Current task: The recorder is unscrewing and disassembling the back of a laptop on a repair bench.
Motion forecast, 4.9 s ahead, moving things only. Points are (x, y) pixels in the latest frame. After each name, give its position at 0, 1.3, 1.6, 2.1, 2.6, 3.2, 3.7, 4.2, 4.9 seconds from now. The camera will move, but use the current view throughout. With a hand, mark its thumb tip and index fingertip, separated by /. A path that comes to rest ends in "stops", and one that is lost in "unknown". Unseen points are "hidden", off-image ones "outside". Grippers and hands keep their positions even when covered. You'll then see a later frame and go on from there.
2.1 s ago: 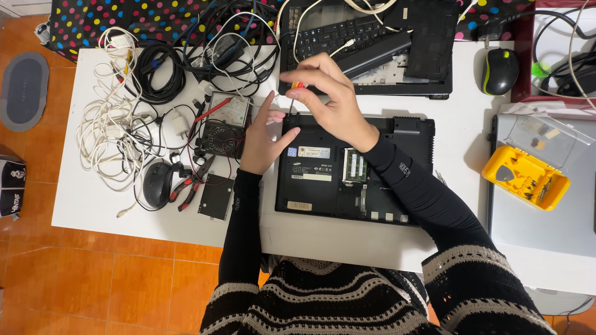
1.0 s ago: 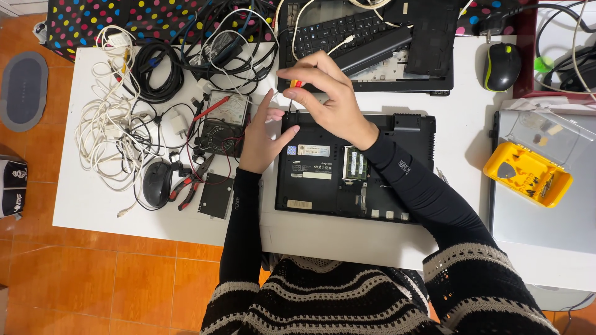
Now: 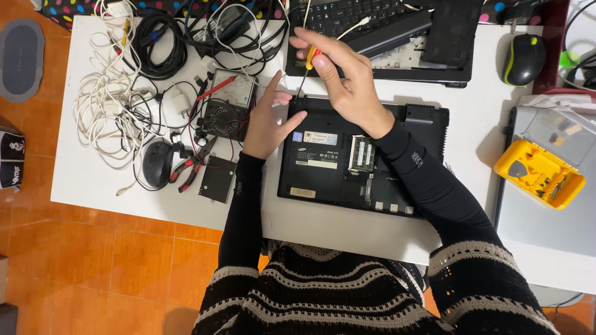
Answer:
red and yellow screwdriver: (309, 65) (336, 39) (414, 30) outside outside outside outside outside outside
left hand: (305, 116)/(279, 72) (305, 113)/(278, 69) (304, 112)/(277, 68) (302, 112)/(279, 72) (302, 109)/(281, 72) (304, 109)/(284, 70) (304, 109)/(282, 68) (303, 111)/(278, 70) (286, 99)/(281, 69)
right hand: (309, 59)/(299, 34) (340, 31)/(341, 2) (441, 13)/outside outside outside outside outside outside outside

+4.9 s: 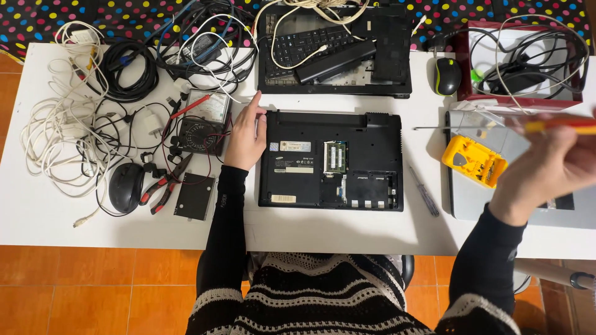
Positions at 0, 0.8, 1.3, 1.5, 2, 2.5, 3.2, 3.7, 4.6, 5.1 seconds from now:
red and yellow screwdriver: (527, 127) (408, 96) (354, 100) (382, 100) (372, 105) (380, 103) (556, 130) (552, 146) (551, 152) (567, 159)
left hand: (262, 119)/(257, 92) (221, 123)/(250, 109) (261, 127)/(264, 114) (290, 139)/(289, 126) (299, 135)/(308, 121) (293, 131)/(301, 119) (237, 174)/(233, 165) (247, 164)/(244, 157) (252, 153)/(248, 152) (246, 137)/(239, 139)
right hand: (568, 124)/(557, 119) (435, 103)/(417, 104) (372, 101)/(378, 80) (398, 96)/(405, 83) (381, 97)/(387, 84) (388, 94)/(393, 85) (593, 135)/outside (580, 142)/(583, 137) (576, 150)/(589, 140) (594, 169)/(574, 155)

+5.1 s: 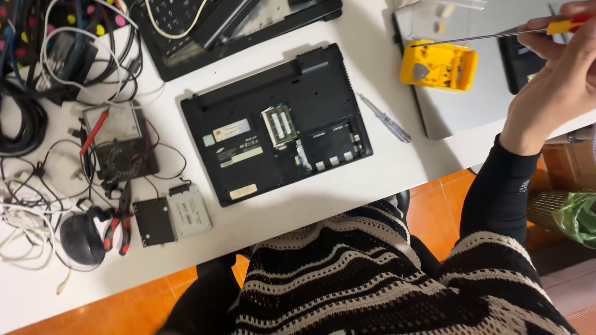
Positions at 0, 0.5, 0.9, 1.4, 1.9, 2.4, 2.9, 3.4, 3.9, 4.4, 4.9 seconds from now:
red and yellow screwdriver: (551, 29) (315, 75) (221, 104) (189, 139) (181, 143) (163, 154) (140, 164) (144, 163) (149, 164) (150, 165) (153, 158)
left hand: (148, 132)/(141, 138) (139, 131)/(144, 137) (139, 138)/(152, 124) (109, 158)/(144, 126) (214, 182)/(146, 130) (233, 171)/(176, 121) (232, 173)/(199, 129) (223, 167)/(178, 118) (218, 174)/(199, 138) (214, 170)/(189, 132) (212, 167)/(182, 121)
right hand: (587, 36)/(560, 19) (346, 52)/(343, 37) (240, 102)/(229, 70) (206, 141)/(192, 116) (192, 148)/(179, 127) (157, 151)/(159, 140) (139, 172)/(123, 174) (145, 165)/(111, 173) (159, 163)/(113, 172) (158, 162)/(118, 173) (155, 159)/(114, 163)

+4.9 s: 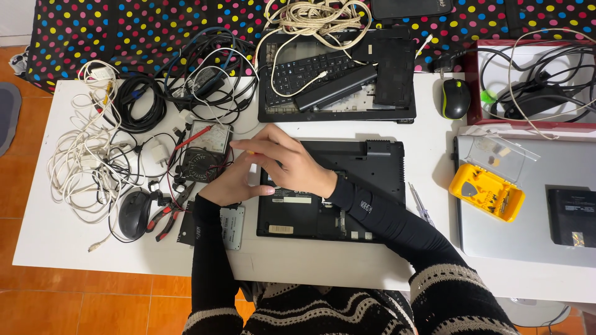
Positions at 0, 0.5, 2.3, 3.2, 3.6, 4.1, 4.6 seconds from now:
red and yellow screwdriver: (255, 155) (255, 151) (264, 144) (264, 159) (262, 162) (270, 163) (262, 173)
left hand: (273, 193)/(268, 153) (273, 193)/(268, 150) (134, 246)/(136, 242) (252, 178)/(262, 155) (266, 184)/(270, 159) (283, 190)/(280, 159) (287, 197)/(283, 161)
right hand: (254, 159)/(236, 147) (258, 157)/(240, 144) (265, 147)/(251, 136) (265, 156)/(260, 138) (261, 163)/(257, 149) (266, 171)/(258, 157) (262, 178)/(253, 170)

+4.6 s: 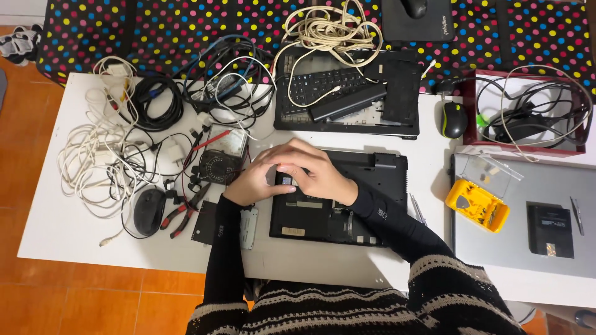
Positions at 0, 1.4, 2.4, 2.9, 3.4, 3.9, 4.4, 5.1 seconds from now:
red and yellow screwdriver: (279, 166) (283, 161) (282, 160) (292, 152) (289, 155) (266, 179) (275, 172) (281, 171)
left hand: (292, 191)/(290, 156) (292, 191)/(288, 155) (256, 153)/(248, 127) (250, 153)/(247, 131) (251, 153)/(249, 127) (250, 149)/(254, 127) (253, 149)/(262, 132) (254, 149)/(269, 136)
right hand: (279, 170)/(270, 162) (282, 166)/(269, 157) (278, 169)/(276, 155) (293, 150)/(292, 134) (288, 156)/(286, 143) (264, 182)/(258, 178) (277, 176)/(270, 169) (279, 177)/(273, 167)

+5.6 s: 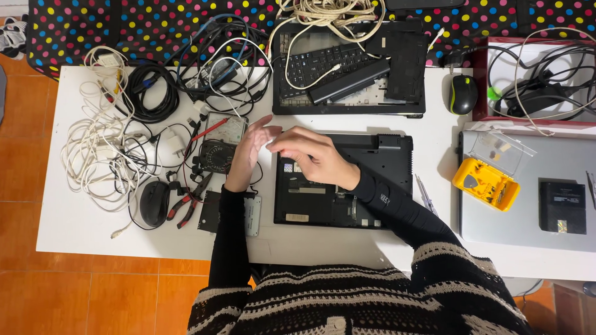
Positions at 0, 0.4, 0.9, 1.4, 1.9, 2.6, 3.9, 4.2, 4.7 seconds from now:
red and yellow screwdriver: (282, 154) (283, 154) (281, 146) (278, 148) (287, 143) (272, 154) (288, 147) (286, 143) (283, 136)
left hand: (252, 131)/(268, 118) (255, 132)/(275, 120) (256, 132)/(275, 122) (255, 136)/(278, 130) (256, 139)/(276, 128) (257, 135)/(278, 126) (297, 191)/(288, 144) (299, 189)/(287, 138) (297, 186)/(279, 134)
right hand: (282, 154)/(272, 148) (280, 156)/(273, 149) (281, 149)/(273, 138) (276, 153)/(274, 137) (285, 146)/(282, 131) (274, 155)/(263, 150) (290, 146)/(283, 135) (288, 140)/(286, 132) (288, 135)/(291, 131)

